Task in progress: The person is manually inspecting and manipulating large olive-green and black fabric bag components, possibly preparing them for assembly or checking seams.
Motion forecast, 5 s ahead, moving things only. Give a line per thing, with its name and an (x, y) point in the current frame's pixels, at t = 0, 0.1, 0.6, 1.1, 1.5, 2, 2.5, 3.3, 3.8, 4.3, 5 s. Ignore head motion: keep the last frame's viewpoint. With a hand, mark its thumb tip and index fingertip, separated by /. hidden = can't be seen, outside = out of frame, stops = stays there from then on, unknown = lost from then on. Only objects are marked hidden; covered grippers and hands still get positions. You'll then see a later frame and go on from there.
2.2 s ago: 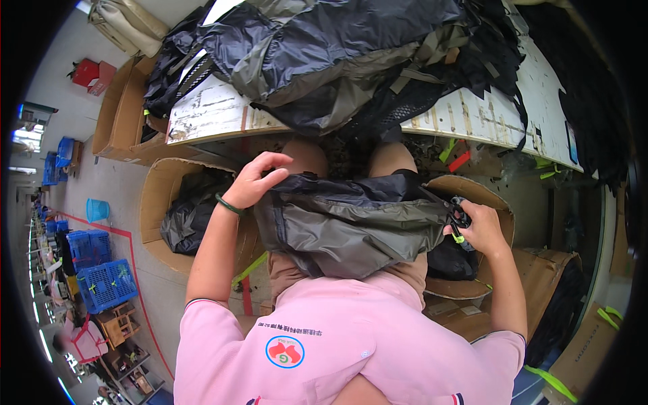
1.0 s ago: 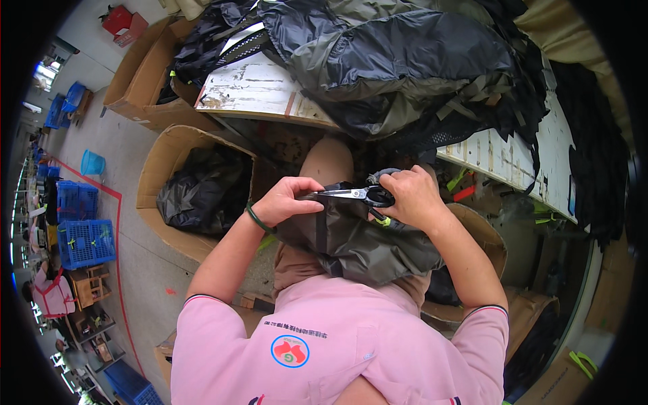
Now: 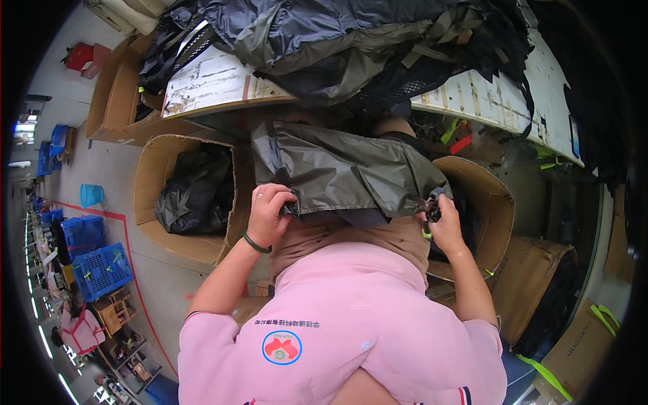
black-handled scissors with neon tag: (433, 207) (444, 202) (487, 201) (444, 182) (438, 187) (442, 199) (420, 198) (450, 190) (420, 38) (410, 14) hidden
olive and black fabric bag: (346, 174) (344, 173) (326, 176) (354, 178) (362, 178) (355, 172) (346, 174) (360, 174) (191, 200) (175, 197) (175, 197)
olive and black fabric bag: (334, 30) (334, 30) (334, 30) (334, 30) (334, 30) (334, 30) (334, 30) (334, 30) (334, 30) (344, 6) outside
left hand: (285, 212)/(290, 198) (275, 210)/(281, 201) (240, 213)/(248, 208) (245, 178)/(244, 177) (274, 180)/(276, 165) (378, 202)/(377, 198) (382, 203)/(380, 199) (336, 209)/(348, 178) (165, 225)/(157, 204) (278, 74)/(278, 48) (130, 11)/(129, 4)
right hand: (421, 215)/(433, 207) (431, 210)/(443, 203) (470, 205)/(477, 199) (431, 195)/(441, 187) (426, 201)/(436, 193) (430, 215)/(454, 202) (428, 223)/(449, 199) (436, 209)/(457, 196) (420, 52)/(428, 34) (431, 20)/(434, 7) unknown

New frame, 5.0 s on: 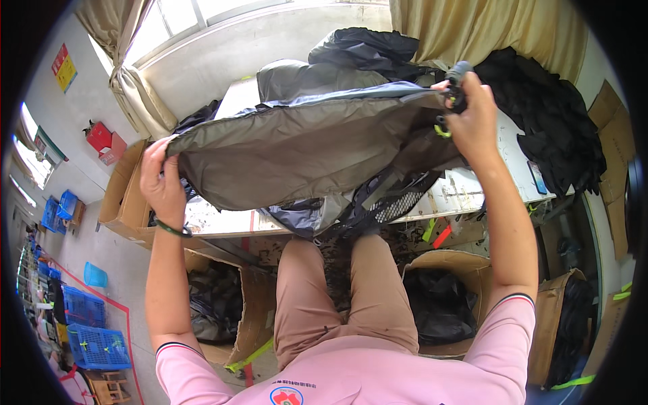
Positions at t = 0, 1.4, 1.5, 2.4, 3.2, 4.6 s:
black-handled scissors with neon tag: (454, 93) (425, 254) (423, 248) (329, 269) (322, 272) (290, 279)
olive and black fabric bag: (309, 150) (327, 307) (333, 304) (315, 315) (310, 317) (289, 323)
left hand: (175, 150)/(174, 143) (271, 271)/(266, 255) (287, 268)/(281, 254) (297, 294)/(292, 286) (299, 296)/(295, 285) (256, 306)/(258, 288)
right hand: (440, 96)/(452, 89) (409, 266)/(422, 257) (407, 257)/(418, 248) (347, 286)/(353, 260) (339, 287)/(345, 264) (307, 296)/(313, 271)

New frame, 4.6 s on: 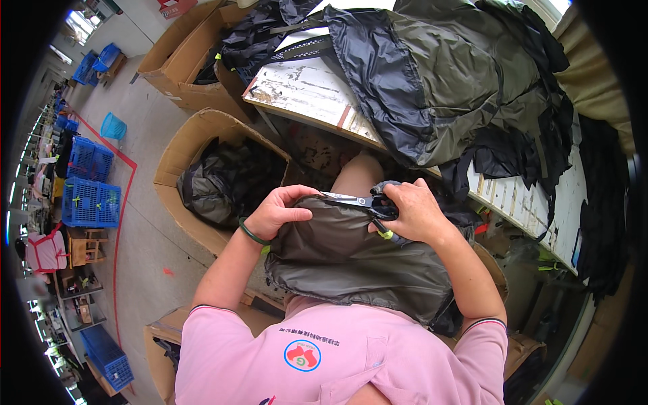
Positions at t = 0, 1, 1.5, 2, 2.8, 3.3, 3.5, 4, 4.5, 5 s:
black-handled scissors with neon tag: (363, 201) (385, 88) (440, 259) (447, 319) (486, 285) (480, 286) (482, 285) (489, 265) (499, 267) (475, 256)
olive and black fabric bag: (354, 258) (364, 211) (433, 107) (396, 262) (417, 279) (417, 280) (417, 281) (414, 282) (409, 273) (405, 273)
left hand: (311, 216)/(320, 195) (360, 317)/(359, 300) (149, 101)/(159, 74) (362, 221)/(373, 193) (457, 268)/(462, 263) (456, 272)/(462, 269) (457, 273)/(463, 269) (464, 278)/(471, 271) (427, 246)/(429, 241) (430, 249)/(434, 247)
right hand: (373, 229)/(392, 205) (361, 125)/(378, 117) unknown

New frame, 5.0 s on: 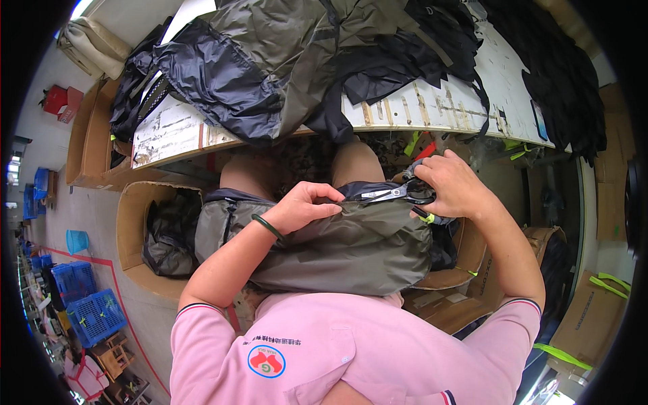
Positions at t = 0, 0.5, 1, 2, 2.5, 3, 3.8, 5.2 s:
black-handled scissors with neon tag: (397, 191) (391, 195) (386, 194) (419, 185) (331, 174) (261, 198) (258, 199) (250, 201)
olive and black fabric bag: (326, 246) (322, 246) (321, 247) (311, 241) (281, 240) (268, 251) stops
left hand: (340, 210)/(345, 205) (338, 211)/(343, 206) (338, 212)/(344, 206) (244, 213)/(237, 202) (222, 214)/(220, 209) (220, 220)/(222, 214) (222, 221)/(224, 214) (225, 225)/(226, 217)
right hand: (417, 211)/(430, 183) (413, 214)/(424, 190) (408, 211)/(420, 189) (422, 196)/(430, 186) (343, 196)/(354, 168) (285, 205)/(284, 181) (279, 209)/(279, 185) (271, 210)/(267, 185)

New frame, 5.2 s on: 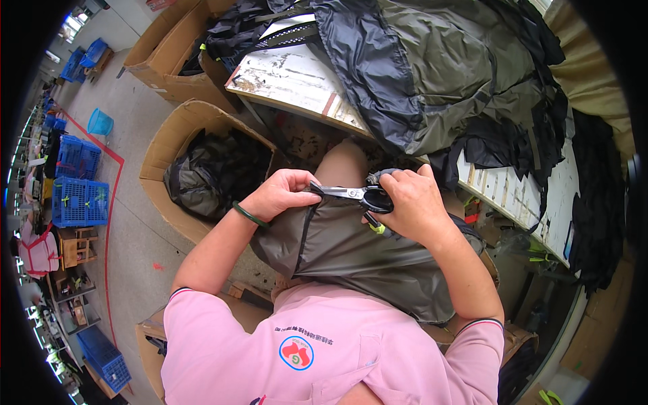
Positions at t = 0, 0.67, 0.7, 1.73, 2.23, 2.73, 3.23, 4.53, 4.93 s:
black-handled scissors with neon tag: (359, 193) (380, 190) (390, 183) (592, 191) (523, 281) hidden (514, 205) (478, 228) (472, 205)
olive and black fabric bag: (359, 253) (350, 242) (342, 238) (205, 173) stops
olive and black fabric bag: (425, 73) (425, 73) (425, 73) (471, 15) (514, 62) (613, 174) (357, 219) (355, 236) (354, 237)
left hand: (318, 201)/(322, 194) (293, 180)/(292, 181) (272, 174)/(271, 175) unknown
right hand: (374, 212)/(385, 189) (374, 217)/(391, 205) (384, 208)/(403, 198) (550, 154)/(565, 162) (476, 276)/(509, 229) unknown

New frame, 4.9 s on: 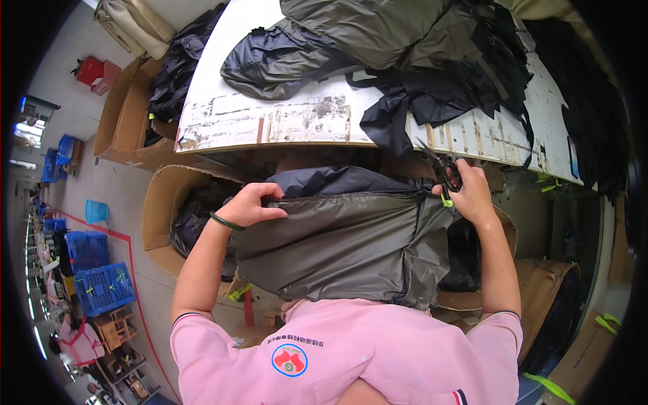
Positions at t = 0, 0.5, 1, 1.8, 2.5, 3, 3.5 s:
black-handled scissors with neon tag: (441, 167) (335, 199) (333, 202) (320, 206) (357, 208) (299, 217) (315, 212)
olive and black fabric bag: (339, 241) (328, 250) (325, 252) (326, 254) (323, 245) (330, 259) (306, 259)
left hand: (285, 217)/(278, 204) (287, 226)/(281, 213) (286, 226)/(283, 213) (288, 231)/(290, 197) (256, 220)/(255, 206) (270, 238)/(267, 225) (271, 240)/(268, 226)
right hand: (430, 194)/(452, 177) (352, 224)/(363, 189) (349, 226)/(363, 196) (336, 231)/(348, 199) (354, 227)/(367, 207) (314, 244)/(331, 214) (311, 238)/(324, 208)

